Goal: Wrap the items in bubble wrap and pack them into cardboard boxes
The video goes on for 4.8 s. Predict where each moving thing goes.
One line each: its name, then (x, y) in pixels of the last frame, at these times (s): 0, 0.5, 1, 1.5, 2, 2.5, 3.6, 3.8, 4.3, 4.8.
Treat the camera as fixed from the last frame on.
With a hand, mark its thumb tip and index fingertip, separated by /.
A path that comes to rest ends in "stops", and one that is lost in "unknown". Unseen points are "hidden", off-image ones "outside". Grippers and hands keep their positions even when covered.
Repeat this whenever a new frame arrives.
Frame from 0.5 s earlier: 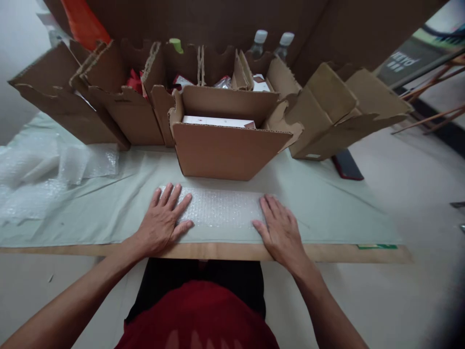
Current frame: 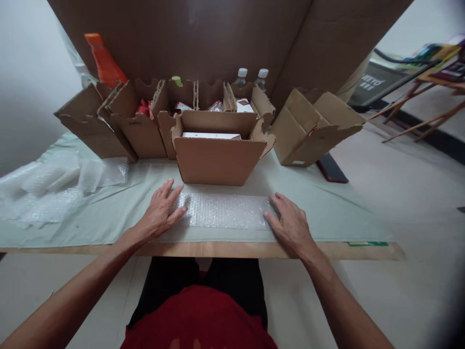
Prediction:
long bubble wrap strip: (224, 210) (224, 209) (224, 209) (211, 215) (182, 214) (186, 207) (188, 198) (189, 197) (187, 203) (188, 204)
cardboard box with white carton: (219, 150) (222, 149) (259, 150) (256, 148) stops
left hand: (184, 206)/(182, 186) (198, 178)/(191, 159) (218, 185)/(215, 155) (172, 203)/(170, 206) (164, 240)/(171, 227) (173, 241)/(181, 231) (173, 226)/(174, 211) (172, 227)/(173, 214) (173, 234)/(180, 230) (175, 226)/(180, 218)
right hand: (267, 211)/(267, 199) (245, 180)/(247, 167) (276, 180)/(285, 169) (262, 207)/(261, 209) (188, 158)/(183, 160) (215, 232)/(199, 214) (199, 234)/(193, 225) (197, 234)/(189, 228) (196, 231)/(190, 231) (197, 237)/(191, 230)

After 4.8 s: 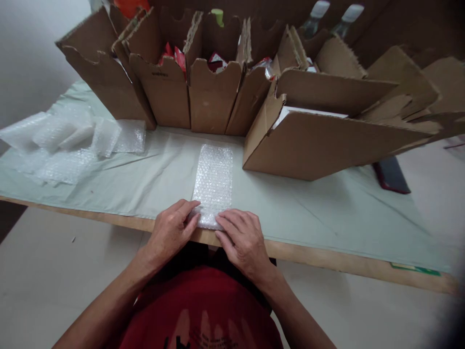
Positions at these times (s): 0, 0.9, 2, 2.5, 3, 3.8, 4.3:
long bubble wrap strip: (214, 190) (215, 191) (215, 189) (219, 237) (340, 178) (365, 124) (373, 131)
left hand: (196, 212)/(201, 204) (201, 214)/(208, 204) (190, 206)/(189, 195) (222, 244)/(218, 214) (241, 231)/(239, 188) (233, 204)/(239, 199) (258, 176)/(248, 148)
right hand: (220, 228)/(214, 220) (227, 218)/(219, 212) (220, 204)/(218, 193) (233, 246)/(237, 214) (371, 178)/(367, 166) (365, 125)/(378, 133) (386, 160)/(384, 148)

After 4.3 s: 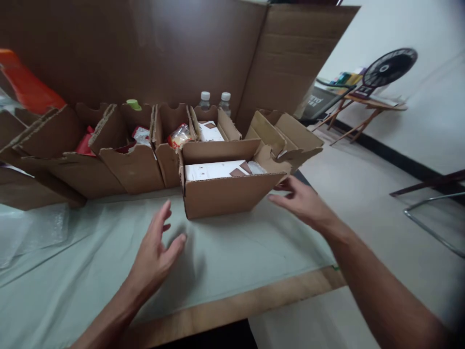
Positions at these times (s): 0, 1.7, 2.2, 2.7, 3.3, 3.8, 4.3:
long bubble wrap strip: (256, 169) (226, 238) (243, 246) hidden hidden hidden hidden
cardboard box with white carton: (227, 181) (181, 238) (195, 239) hidden hidden (261, 162) (261, 154)
left hand: (183, 232)/(173, 203) (131, 271)/(124, 243) (149, 264)/(148, 243) (206, 249)/(211, 225) (205, 252)/(214, 238) stops
right hand: (269, 189)/(269, 178) (210, 289)/(224, 243) unknown

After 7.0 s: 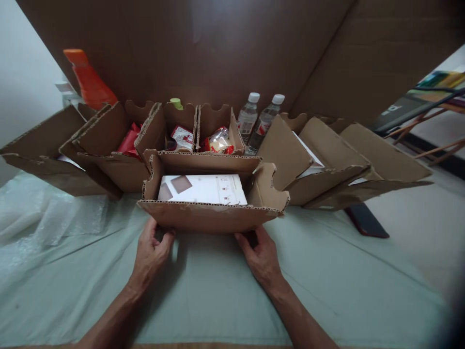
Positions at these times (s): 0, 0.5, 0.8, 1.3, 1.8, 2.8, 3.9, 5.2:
short bubble wrap piece: (73, 216) (73, 216) (73, 216) (73, 216) (123, 252) (144, 255) (27, 222) (27, 222)
long bubble wrap strip: hidden hidden (18, 214) (18, 214) (18, 214) outside (43, 323) outside
left hand: (173, 230)/(171, 217) (169, 229)/(170, 215) (160, 229)/(157, 204) (63, 325)/(73, 304) (44, 319)/(53, 299) outside outside outside
right hand: (238, 231)/(241, 223) (236, 231)/(241, 224) (242, 240)/(246, 234) (91, 227)/(89, 220) (132, 283)/(144, 261) (155, 287)/(161, 272) outside outside

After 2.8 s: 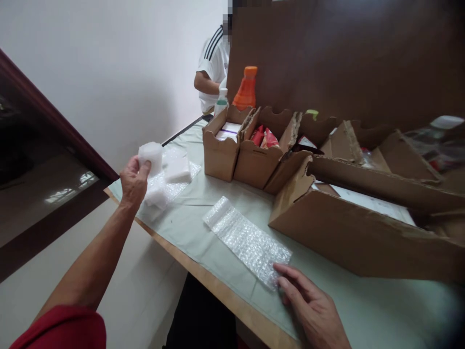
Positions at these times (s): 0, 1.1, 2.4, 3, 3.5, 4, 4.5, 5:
cardboard box with white carton: (363, 223) (363, 223) (363, 223) (363, 223) (363, 223) (363, 223) (363, 223) (403, 245)
short bubble wrap piece: (247, 241) (182, 178) stops
long bubble wrap strip: (151, 163) (174, 246) outside (327, 311) (317, 303) (310, 309) (239, 258) (237, 269)
left hand: (151, 161)/(151, 158) (155, 240)/(161, 228) outside (285, 282)/(289, 260) (292, 301)/(296, 273) (252, 259)/(250, 255) (257, 193)/(263, 176) (312, 209)/(319, 202)
right hand: (277, 277)/(270, 267) (176, 207)/(176, 187) unknown

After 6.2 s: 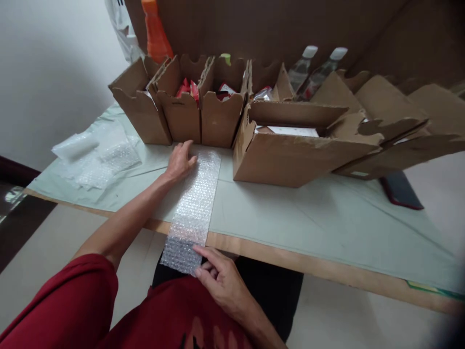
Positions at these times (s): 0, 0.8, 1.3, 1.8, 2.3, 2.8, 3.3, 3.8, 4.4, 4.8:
long bubble wrap strip: (194, 208) (196, 192) (197, 190) (200, 196) (203, 200) (203, 208) (196, 219) (214, 230) (391, 108) (357, 126)
left hand: (193, 159)/(195, 145) (179, 208)/(181, 189) (180, 224)/(187, 211) (182, 216)/(188, 205) (186, 210)/(190, 200) (189, 211)/(194, 202) (191, 219)/(194, 211) (210, 223)/(204, 218) (218, 218)/(215, 209) (217, 222)/(218, 214)
right hand: (198, 272)/(189, 251) (212, 231)/(210, 215) (201, 226)/(196, 226) (200, 230)/(198, 222) (209, 221)/(206, 214) (211, 220)/(209, 211) (208, 224)/(204, 219) (219, 244)/(229, 222) (399, 118)/(422, 87) (327, 138)/(319, 141)

